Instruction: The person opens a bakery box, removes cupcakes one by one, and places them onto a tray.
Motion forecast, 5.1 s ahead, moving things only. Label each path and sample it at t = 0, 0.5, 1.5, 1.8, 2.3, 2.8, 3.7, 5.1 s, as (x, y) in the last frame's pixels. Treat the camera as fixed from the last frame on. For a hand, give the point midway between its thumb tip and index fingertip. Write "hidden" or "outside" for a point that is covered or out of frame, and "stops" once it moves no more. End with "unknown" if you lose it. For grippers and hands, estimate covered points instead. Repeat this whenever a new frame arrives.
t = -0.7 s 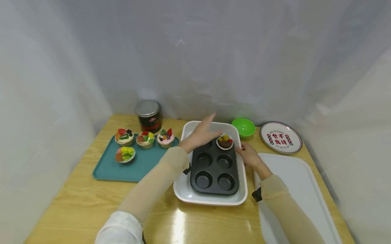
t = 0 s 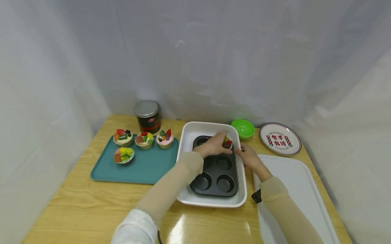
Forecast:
chocolate cupcake with fruit topping: (227, 143) (227, 144) (227, 144) (226, 143) (225, 141) (226, 135) (183, 140) (153, 155)
left hand: (224, 140) (223, 141) (221, 142) (220, 142) (221, 139) (222, 133) (181, 137) (151, 151)

